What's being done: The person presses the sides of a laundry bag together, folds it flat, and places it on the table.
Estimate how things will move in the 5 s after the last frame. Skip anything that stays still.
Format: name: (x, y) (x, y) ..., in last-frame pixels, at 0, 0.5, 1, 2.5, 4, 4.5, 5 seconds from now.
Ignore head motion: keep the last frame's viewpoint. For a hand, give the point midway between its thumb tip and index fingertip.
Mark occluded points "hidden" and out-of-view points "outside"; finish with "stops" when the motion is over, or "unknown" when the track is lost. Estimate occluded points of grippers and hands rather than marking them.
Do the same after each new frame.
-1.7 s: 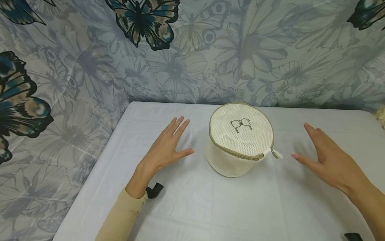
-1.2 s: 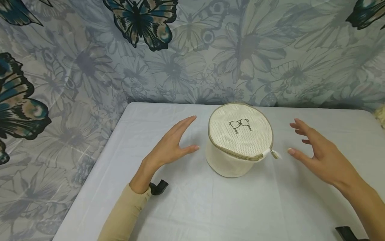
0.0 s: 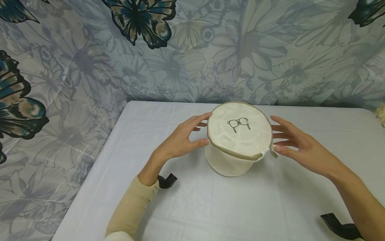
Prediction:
round cream mesh laundry bag: (238, 137) (238, 137) (237, 139) (234, 143) (232, 147) stops
left hand: (216, 128) (219, 129) (219, 132) (219, 136) (220, 142) stops
right hand: (278, 133) (271, 136) (268, 138) (263, 144) (260, 145) (260, 147) (259, 149)

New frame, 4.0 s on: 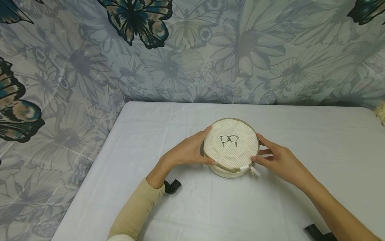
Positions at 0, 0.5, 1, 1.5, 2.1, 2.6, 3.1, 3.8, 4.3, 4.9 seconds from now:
left hand: (219, 143) (219, 144) (218, 144) (217, 146) (219, 147) (222, 147) (226, 149) (228, 152) (229, 154) (229, 155)
right hand: (260, 146) (259, 147) (258, 149) (256, 151) (254, 152) (247, 153) (242, 153) (240, 154) unknown

